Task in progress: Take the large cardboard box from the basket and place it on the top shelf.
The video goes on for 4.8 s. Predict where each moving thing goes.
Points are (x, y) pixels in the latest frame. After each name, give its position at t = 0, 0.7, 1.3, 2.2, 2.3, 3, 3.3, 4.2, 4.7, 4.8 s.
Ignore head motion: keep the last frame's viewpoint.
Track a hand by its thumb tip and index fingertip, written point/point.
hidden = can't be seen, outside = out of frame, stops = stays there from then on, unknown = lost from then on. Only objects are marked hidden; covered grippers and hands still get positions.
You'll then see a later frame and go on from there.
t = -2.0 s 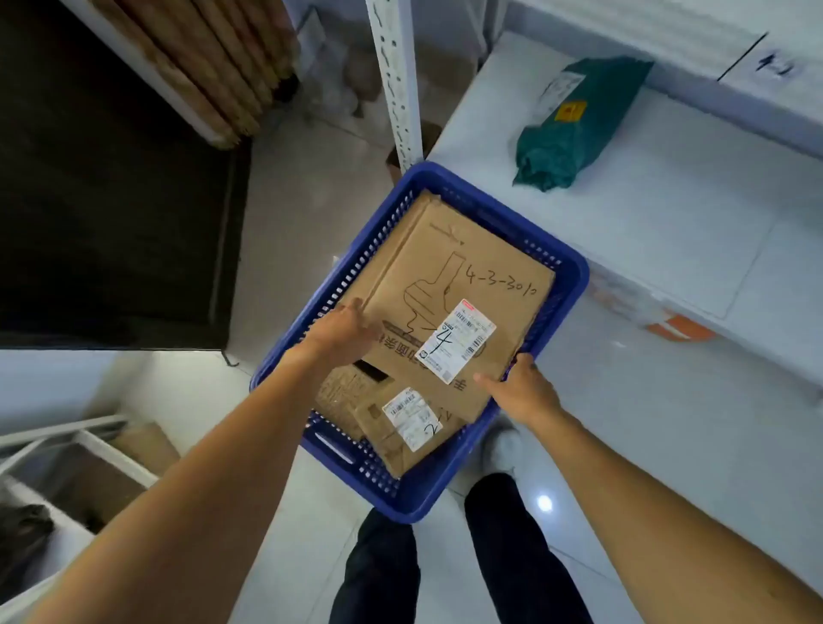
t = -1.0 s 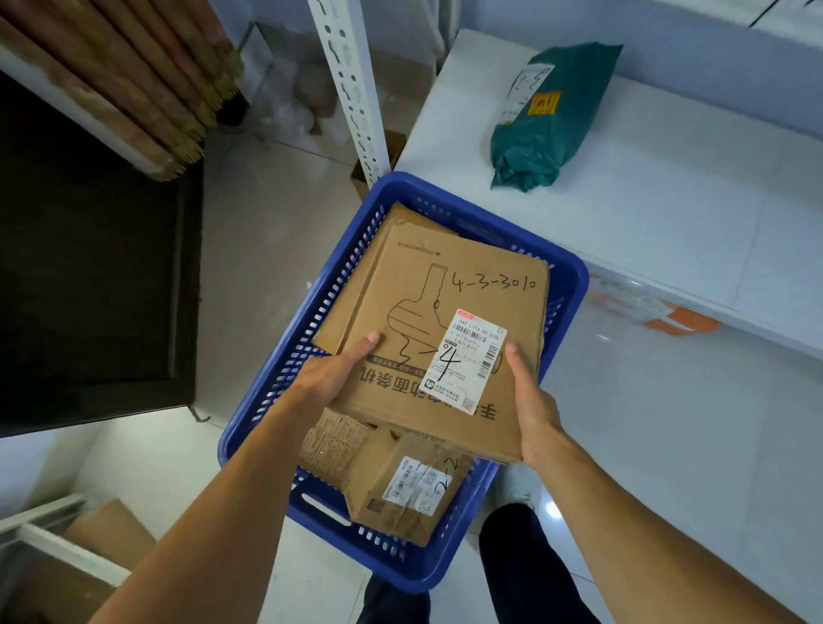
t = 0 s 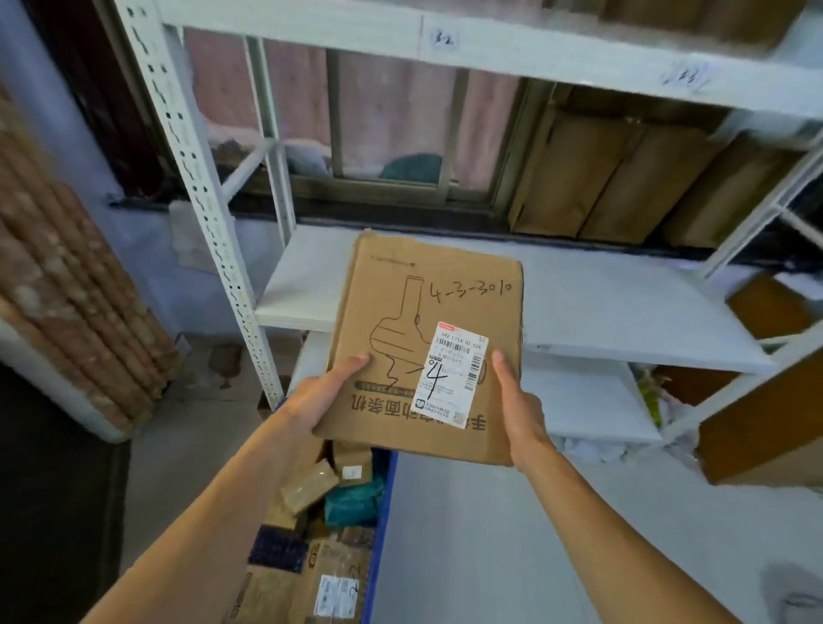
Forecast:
large flat cardboard box marked 4-3-3010: (428, 347) outside outside outside outside outside outside outside outside outside
left hand: (370, 354)/(363, 382) outside/(708, 320) outside/(781, 233) outside outside outside outside outside/(789, 19) outside/(769, 6) outside/(774, 4)
right hand: (494, 355)/(481, 391) outside outside outside outside outside outside outside outside outside

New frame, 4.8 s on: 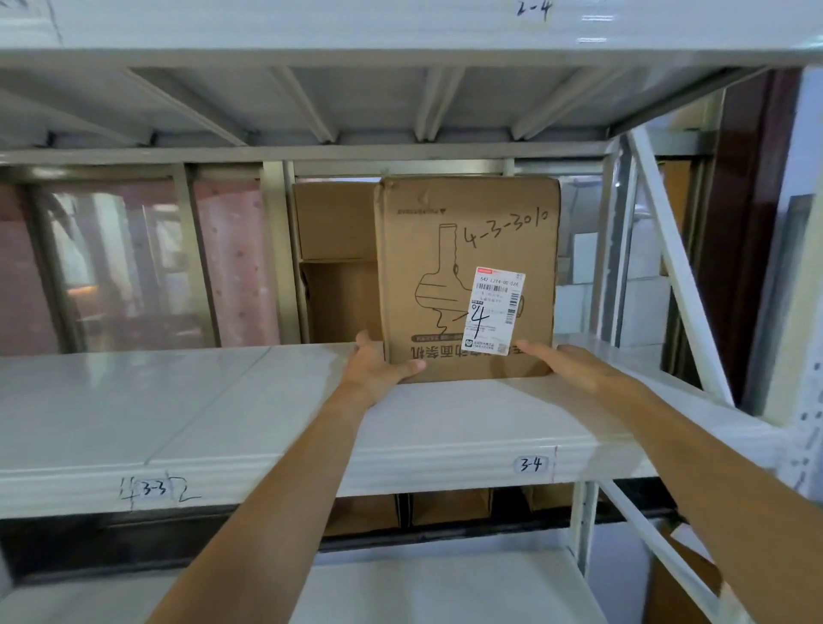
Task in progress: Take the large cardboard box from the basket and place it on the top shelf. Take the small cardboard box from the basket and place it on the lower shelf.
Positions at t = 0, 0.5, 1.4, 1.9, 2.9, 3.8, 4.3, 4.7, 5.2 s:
left hand: (423, 365)/(369, 337) (348, 416)/(323, 373) unknown
right hand: (518, 339)/(536, 352) (473, 429)/(501, 383) unknown

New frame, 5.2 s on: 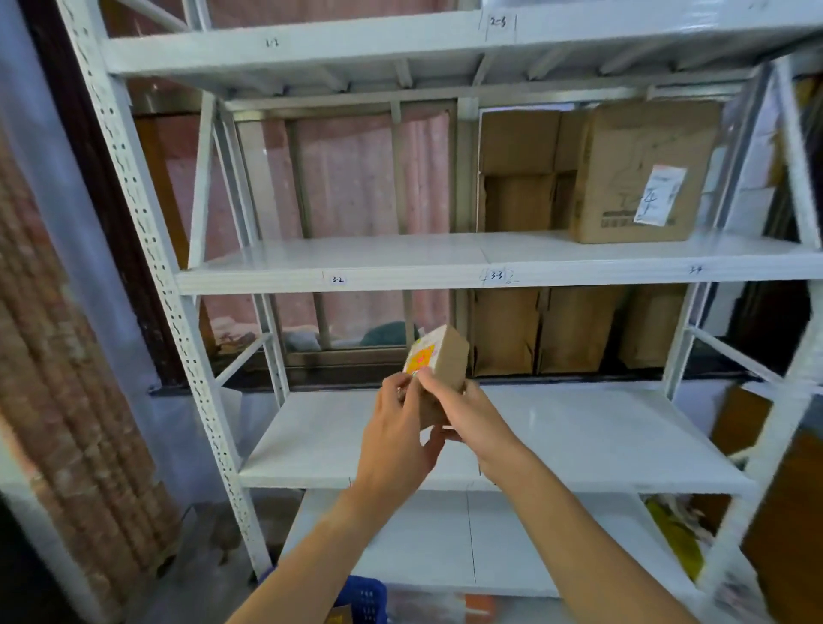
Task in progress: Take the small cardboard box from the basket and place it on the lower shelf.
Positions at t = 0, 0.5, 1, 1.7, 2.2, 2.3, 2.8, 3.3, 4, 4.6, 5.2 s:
small narrow cardboard box marked 4-2: (436, 367) (436, 340) (412, 348) (357, 321) (453, 401) (476, 405) (507, 407) (381, 415) (352, 426) (352, 424) (358, 414)
left hand: (445, 431)/(425, 376) (423, 359)/(421, 344) (397, 371)/(402, 349) (334, 344)/(345, 317) (425, 417)/(435, 392) (448, 424)/(457, 397) (485, 425)/(484, 403) (358, 439)/(356, 416) (349, 445)/(341, 429) (346, 445)/(341, 434) (351, 438)/(345, 424)
right hand: (419, 371)/(436, 375) (453, 377)/(449, 354) (427, 369)/(436, 344) (367, 350)/(382, 321) (470, 441)/(479, 403) (494, 444)/(501, 406) (522, 432)/(517, 406) (391, 431)/(391, 409) (357, 456)/(365, 426) (351, 446)/(365, 433) (361, 438)/(381, 425)

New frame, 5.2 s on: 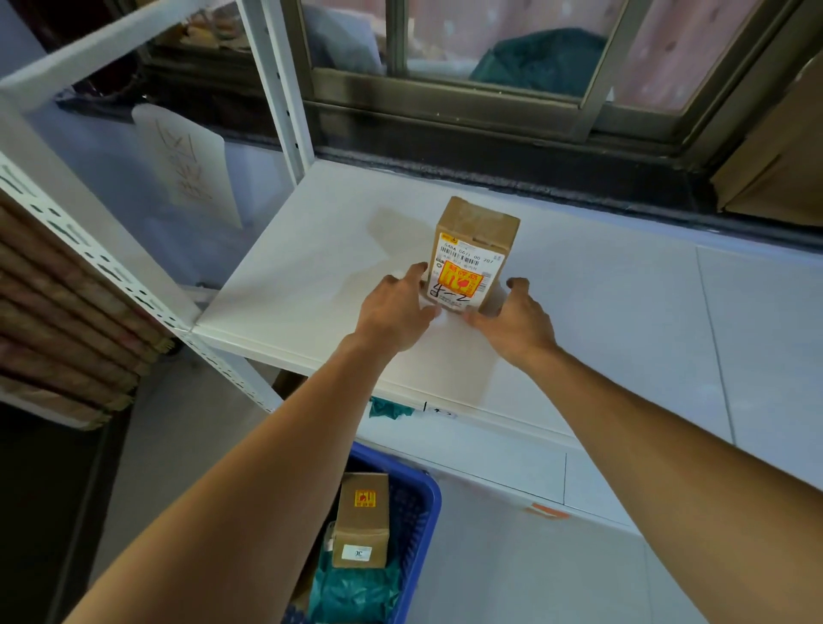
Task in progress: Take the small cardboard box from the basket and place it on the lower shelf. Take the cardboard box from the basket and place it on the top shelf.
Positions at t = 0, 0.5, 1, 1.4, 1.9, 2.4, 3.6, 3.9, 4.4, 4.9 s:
left hand: (437, 303)/(425, 264) (395, 383)/(378, 330) outside outside outside outside outside unknown
right hand: (460, 310)/(505, 285) (525, 415)/(554, 370) outside outside outside outside outside unknown

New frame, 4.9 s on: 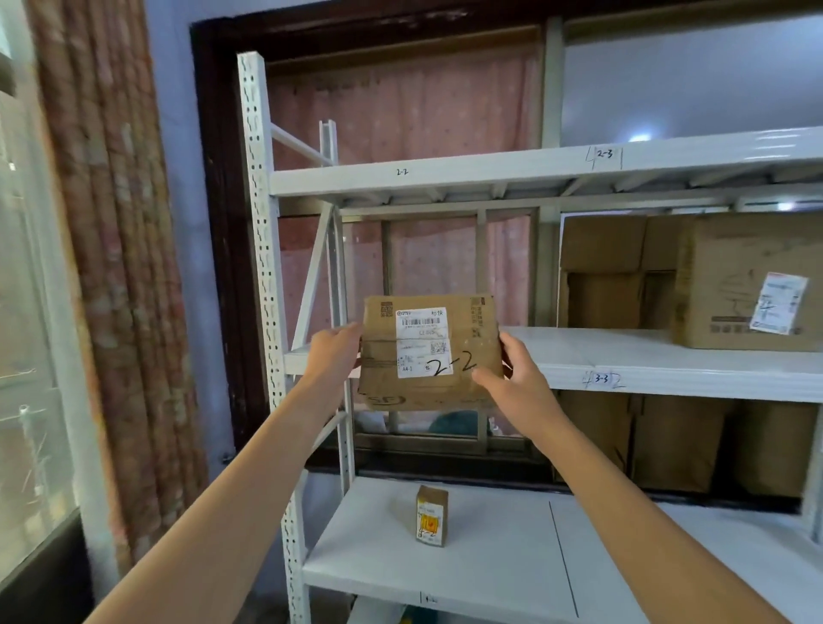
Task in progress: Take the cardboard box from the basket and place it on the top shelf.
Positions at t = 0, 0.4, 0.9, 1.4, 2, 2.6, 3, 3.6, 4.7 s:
medium cardboard box marked 2-2: (430, 351) (402, 331) (322, 282) (330, 209) (392, 98) (401, 128) (399, 132) (389, 132) (377, 132)
left hand: (362, 332)/(373, 345) (361, 341)/(353, 314) (294, 315)/(292, 308) (293, 240)/(296, 216) (344, 119)/(341, 98) (372, 148)/(360, 143) (370, 156)/(355, 157) (360, 161)/(353, 163) (348, 155)/(338, 135)
right hand: (468, 367)/(486, 328) (445, 355)/(467, 303) (363, 313)/(385, 250) (366, 245)/(396, 185) (418, 135)/(455, 83) (422, 144)/(430, 144) (418, 152)/(427, 146) (402, 161)/(417, 155) (390, 152)/(413, 129)

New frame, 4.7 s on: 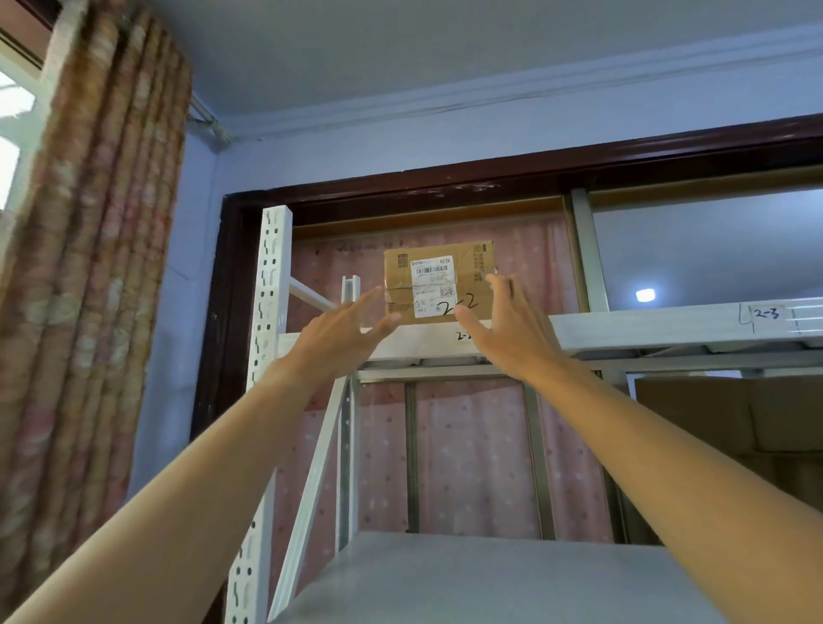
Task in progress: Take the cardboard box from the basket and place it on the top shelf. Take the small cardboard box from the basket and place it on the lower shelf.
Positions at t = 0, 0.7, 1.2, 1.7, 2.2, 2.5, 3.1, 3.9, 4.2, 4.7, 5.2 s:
left hand: (401, 313)/(384, 286) outside unknown
right hand: (459, 307)/(485, 279) outside unknown

